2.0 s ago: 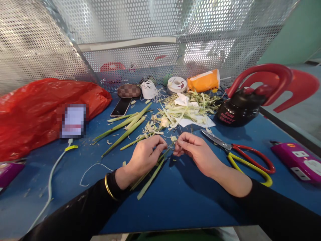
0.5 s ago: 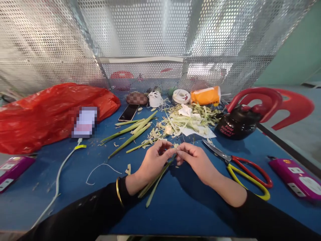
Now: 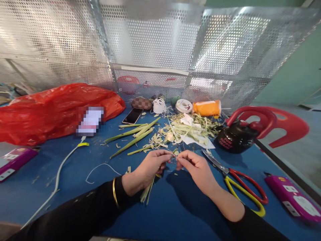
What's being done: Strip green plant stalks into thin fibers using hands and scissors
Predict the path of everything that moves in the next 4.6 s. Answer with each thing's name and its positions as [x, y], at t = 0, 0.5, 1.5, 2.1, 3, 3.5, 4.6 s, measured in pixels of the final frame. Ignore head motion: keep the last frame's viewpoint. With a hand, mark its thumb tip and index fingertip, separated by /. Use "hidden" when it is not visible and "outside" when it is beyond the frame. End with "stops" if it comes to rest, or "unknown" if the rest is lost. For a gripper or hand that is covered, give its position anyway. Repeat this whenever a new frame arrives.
scissors with red and yellow handles: [228, 174] [228, 174] [231, 175] [179, 197] [177, 191] [200, 176] hidden
bunch of split green stalk strips: [156, 171] [156, 173] [149, 169] [150, 168] [152, 169] [152, 169] [161, 155]
left hand: [174, 156]/[174, 160] [174, 157]/[170, 160] [169, 153]/[167, 146] [163, 152]/[164, 139] [161, 154]/[162, 140] [165, 149]/[165, 150] [170, 141]/[171, 142]
right hand: [179, 158]/[179, 163] [174, 167]/[172, 172] [236, 186]/[229, 165] [205, 185]/[173, 193] [189, 180]/[168, 185] [197, 180]/[194, 171] [175, 139]/[177, 149]

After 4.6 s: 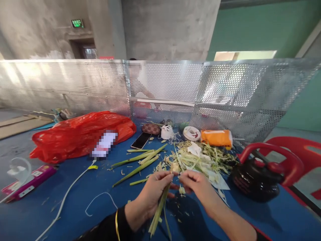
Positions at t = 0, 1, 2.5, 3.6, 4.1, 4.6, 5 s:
bunch of split green stalk strips: [166, 191] [176, 188] [180, 195] [177, 203] [181, 202] [174, 192] [170, 185]
left hand: [176, 175]/[177, 176] [175, 173]/[171, 162] [179, 199]/[186, 190] [178, 197]/[182, 196] [188, 198]/[192, 208] [176, 183]/[181, 187] [172, 176]/[176, 178]
right hand: [181, 174]/[183, 185] [175, 185]/[181, 196] [184, 176]/[184, 182] [180, 197]/[178, 204] [179, 182]/[184, 192] [183, 180]/[184, 187] [182, 180]/[182, 181]

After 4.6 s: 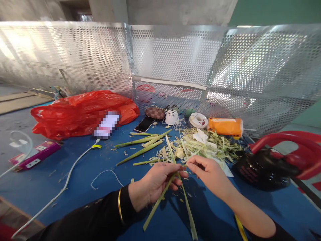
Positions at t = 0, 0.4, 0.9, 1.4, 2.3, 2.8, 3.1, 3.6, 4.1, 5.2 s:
bunch of split green stalk strips: [177, 174] [173, 168] [173, 168] [185, 190] [172, 174] [170, 169] [174, 174] [179, 174] [175, 170] [183, 173]
left hand: [180, 166]/[185, 170] [175, 159]/[180, 162] [174, 157]/[179, 160] [194, 185]/[197, 193] [178, 161]/[181, 164] [174, 158]/[178, 159] [181, 166]/[184, 169] [183, 166]/[185, 170] [176, 157]/[180, 160] [190, 170]/[192, 180]
right hand: [187, 164]/[188, 171] [187, 164]/[187, 165] [184, 173]/[189, 182] [182, 169]/[182, 173] [175, 194]/[170, 192] [178, 194]/[169, 185] [173, 196]/[162, 190] [187, 173]/[185, 175] [181, 164]/[185, 173] [188, 167]/[187, 170]

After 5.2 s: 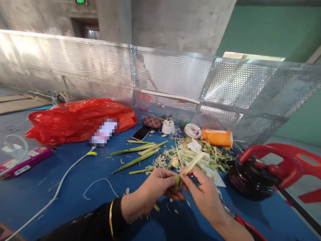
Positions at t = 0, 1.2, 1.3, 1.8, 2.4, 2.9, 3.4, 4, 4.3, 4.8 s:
bunch of split green stalk strips: [179, 181] [175, 170] [175, 168] [176, 173] [177, 170] [179, 173] [184, 185] [190, 200] [191, 196] [181, 187]
left hand: [185, 178]/[187, 188] [177, 170]/[176, 169] [176, 167]/[174, 167] [180, 173]/[178, 170] [178, 173]/[177, 168] [179, 178]/[179, 166] [183, 191]/[188, 197] [195, 216]/[194, 211] [195, 204]/[196, 205] [185, 178]/[188, 186]
right hand: [184, 175]/[183, 178] [187, 168]/[187, 173] [189, 170]/[183, 169] [198, 175]/[193, 177] [187, 180]/[195, 195] [184, 179]/[187, 182] [185, 179]/[185, 183] [202, 164]/[199, 169] [197, 170]/[195, 171] [195, 161]/[194, 164]

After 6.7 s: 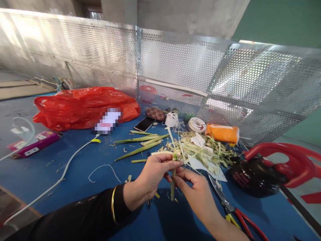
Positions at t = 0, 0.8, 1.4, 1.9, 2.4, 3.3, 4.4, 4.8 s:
bunch of split green stalk strips: [174, 161] [174, 161] [181, 172] [184, 178] [183, 185] [184, 183] [177, 167] [181, 173]
left hand: [182, 163]/[181, 167] [180, 159]/[180, 161] [186, 167]/[189, 177] [189, 180]/[187, 183] [192, 190]/[190, 200] [192, 181]/[191, 191] [182, 160]/[184, 170] [186, 171]/[185, 180]
right hand: [175, 175]/[173, 184] [174, 183]/[177, 192] [189, 161]/[188, 167] [188, 162]/[195, 175] [183, 171]/[180, 170] [190, 164]/[188, 165] [188, 170]/[192, 181] [184, 164]/[185, 171]

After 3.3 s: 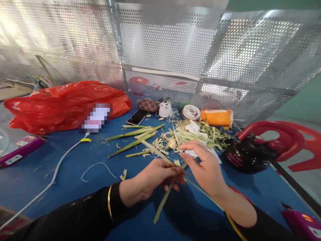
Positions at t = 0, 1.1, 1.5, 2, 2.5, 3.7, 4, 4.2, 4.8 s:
bunch of split green stalk strips: [178, 171] [170, 157] [174, 162] [177, 165] [178, 169] [174, 161] [171, 158] [170, 156] [181, 182]
left hand: [185, 169]/[186, 178] [174, 150]/[178, 159] [179, 160]/[180, 168] [183, 165]/[181, 174] [182, 164]/[181, 178] [174, 152]/[180, 164] [176, 156]/[178, 160] [173, 150]/[177, 157] [190, 192]/[186, 200]
right hand: [182, 153]/[181, 154] [181, 159]/[185, 168] [177, 153]/[178, 161] [180, 154]/[187, 162] [187, 147]/[185, 151] [185, 153]/[186, 159] [181, 160]/[186, 170] [183, 158]/[184, 164] [173, 167]/[176, 172]

